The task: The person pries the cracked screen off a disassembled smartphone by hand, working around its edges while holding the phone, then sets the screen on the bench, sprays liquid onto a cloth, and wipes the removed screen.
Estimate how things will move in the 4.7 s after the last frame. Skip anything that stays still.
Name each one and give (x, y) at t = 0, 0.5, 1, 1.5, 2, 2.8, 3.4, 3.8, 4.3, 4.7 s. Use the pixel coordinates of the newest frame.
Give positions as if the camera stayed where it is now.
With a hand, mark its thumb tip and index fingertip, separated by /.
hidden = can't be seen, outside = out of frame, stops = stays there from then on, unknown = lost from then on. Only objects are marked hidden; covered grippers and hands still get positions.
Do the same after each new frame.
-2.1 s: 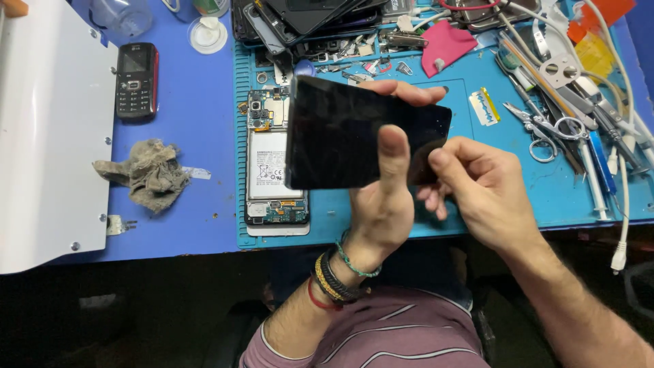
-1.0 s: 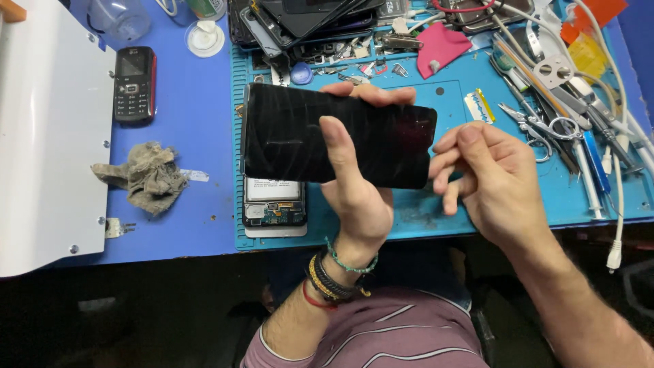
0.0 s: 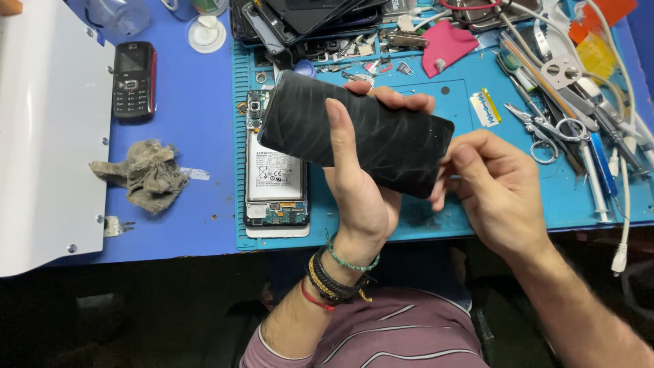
black smartphone screen: (356, 134) (362, 132) (372, 129) (382, 130) (377, 131) (365, 130) (373, 129) (376, 131) (375, 135) (389, 132)
left hand: (326, 110)/(363, 84) (325, 110)/(380, 80) (376, 128)/(407, 89) (379, 127)/(421, 86) (362, 121)/(413, 81) (343, 120)/(390, 92) (358, 124)/(413, 87) (362, 129)/(420, 94) (354, 127)/(411, 92) (393, 139)/(439, 103)
right hand: (460, 151)/(446, 157) (478, 145)/(451, 172) (483, 130)/(455, 158) (498, 124)/(466, 159) (485, 131)/(455, 173) (445, 161)/(449, 166) (470, 136)/(455, 151) (458, 147)/(461, 143) (501, 124)/(469, 113) (436, 172)/(472, 105)

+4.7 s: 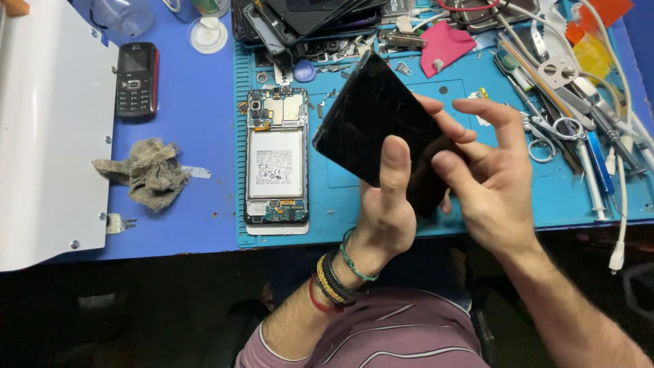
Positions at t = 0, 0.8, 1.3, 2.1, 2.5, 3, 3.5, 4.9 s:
black smartphone screen: (386, 133) (386, 133) (387, 135) (349, 145) (337, 281) (329, 288) (373, 285) (357, 292)
frayed gray cloth: (150, 174) (150, 174) (150, 174) (150, 174) (150, 174) (150, 174) (150, 174) (438, 36)
left hand: (390, 138)/(435, 104) (364, 126)/(431, 107) (359, 126)/(435, 110) (322, 132)/(389, 109) (366, 294)/(408, 255) (352, 311)/(362, 273) (358, 289)/(373, 265) (346, 294)/(365, 269)
right hand: (434, 172)/(468, 106) (425, 196)/(461, 106) (422, 191)/(479, 103) (463, 176)/(462, 170) (433, 284)/(436, 299) outside (651, 60)/(617, 46) (502, 32)/(492, 29)

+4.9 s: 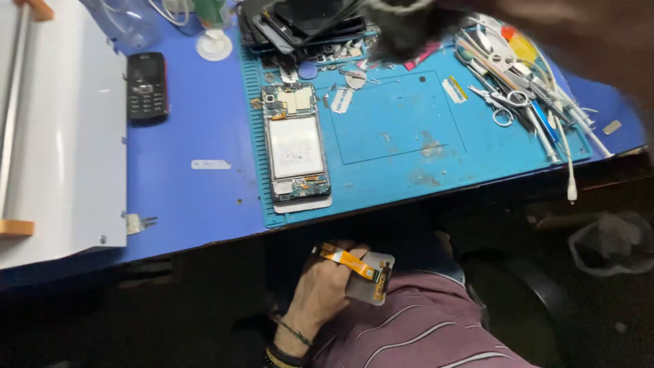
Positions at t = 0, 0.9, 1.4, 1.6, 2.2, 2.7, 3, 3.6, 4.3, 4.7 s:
black smartphone screen: (361, 275) (366, 276) (355, 281) (363, 279) (361, 285) (355, 284) (360, 286) (380, 286) (423, 168) (424, 163)
frayed gray cloth: (407, 26) (587, 213) (518, 152) (481, 119) (530, 177) (637, 303) (367, 137) (587, 206) (582, 127) (564, 126)
left hand: (350, 280)/(364, 251) (353, 285)/(354, 271) (354, 289)/(353, 266) (356, 287)/(361, 261) (359, 290)/(361, 263) (351, 298)/(350, 271) (361, 292)/(362, 264) (396, 279)/(402, 267) (456, 181)/(440, 138) (447, 166)/(426, 145)
right hand: (452, 14)/(442, 18) (594, 200)/(579, 192) outside (501, 108)/(490, 94) (539, 185)/(515, 175) (640, 279)/(638, 278) (400, 150)/(386, 149) (610, 201)/(599, 199) (604, 104)/(611, 91) (591, 107)/(593, 96)

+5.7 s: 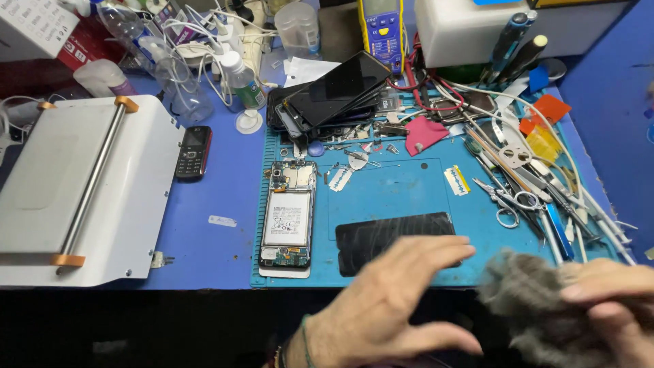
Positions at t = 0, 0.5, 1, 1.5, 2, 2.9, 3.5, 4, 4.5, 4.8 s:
frayed gray cloth: (547, 307) (409, 334) (406, 328) (408, 312) (409, 327) (397, 339) (312, 351) (264, 337) (232, 338) (218, 338)
clear plastic spray bottle: (184, 92) (184, 92) (184, 92) (184, 92) (184, 92) (184, 92) (184, 92) (184, 92) (206, 82) (297, 102)
left hand: (459, 333)/(463, 245) (405, 337)/(394, 322) (372, 343)/(374, 300) (369, 331)/(357, 312) (397, 336)/(398, 316) (382, 355)/(376, 267) (321, 354)/(312, 329) (271, 346)/(263, 322) (230, 331)/(230, 318) (210, 319)/(209, 305)
right hand: (586, 303)/(570, 287) (427, 366)/(418, 319) (450, 343)/(452, 327) (451, 289)/(456, 270) (440, 349)/(437, 276) (432, 343)/(404, 290) (221, 88)/(214, 45) (143, 47)/(166, 52) (182, 72)/(177, 47) (306, 69)/(286, 68)

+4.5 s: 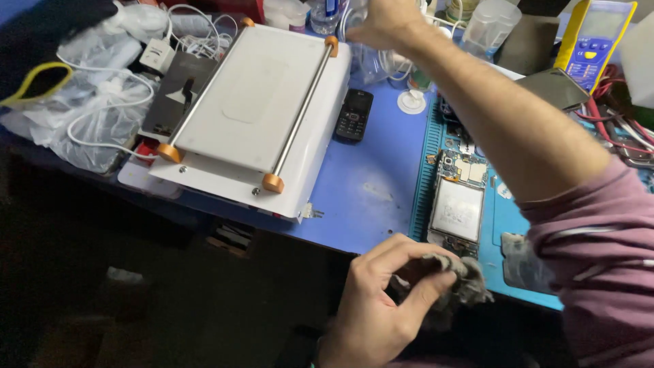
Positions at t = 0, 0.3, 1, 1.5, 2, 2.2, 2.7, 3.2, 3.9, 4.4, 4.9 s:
frayed gray cloth: (452, 286) (424, 284) (420, 279) (422, 284) (426, 288) (427, 287) (428, 286) (406, 284) (401, 277) (469, 320) (588, 339)
clear plastic spray bottle: (368, 51) (476, 96) (485, 338) (483, 337) (479, 331) (481, 330) (492, 330) (412, 97) (380, 95) hidden hidden
left hand: (453, 279)/(450, 267) (420, 263)/(416, 250) (413, 251)/(412, 261) (417, 257)/(416, 263) (419, 258)/(417, 262) (422, 259)/(419, 264) (426, 259)/(425, 254) (414, 251)/(414, 242) (404, 236)/(418, 230) (490, 302)/(462, 247) (590, 350)/(578, 307)
right hand: (353, 35)/(357, 10) (515, 68)/(486, 61) (495, 326)/(458, 321) (494, 334)/(457, 305) (490, 340)/(459, 287) (497, 339)/(459, 308) (521, 341)/(475, 285) (460, 71)/(440, 83) (383, 71)/(392, 89) (491, 338)/(482, 286) outside/(611, 331)

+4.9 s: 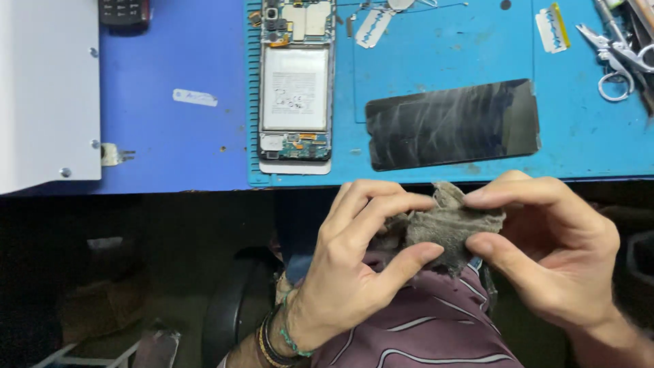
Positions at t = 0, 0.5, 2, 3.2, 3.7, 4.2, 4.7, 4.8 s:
frayed gray cloth: (450, 227) (511, 196) (651, 161) (519, 118) (499, 144) (490, 148) (516, 113) (502, 145)
left hand: (436, 251)/(429, 200) (476, 209)/(495, 184) (515, 195)/(549, 153) (510, 166)/(502, 77) (531, 170)/(504, 117) (534, 159)/(497, 109) (524, 171)/(511, 92) (508, 171)/(509, 86)
right hand: (474, 247)/(487, 203) (504, 232)/(527, 193) (598, 165)/(626, 141) (527, 162)/(516, 120) (523, 167)/(505, 136) (506, 187)/(496, 156) (532, 168)/(513, 125) (531, 196)/(505, 152)

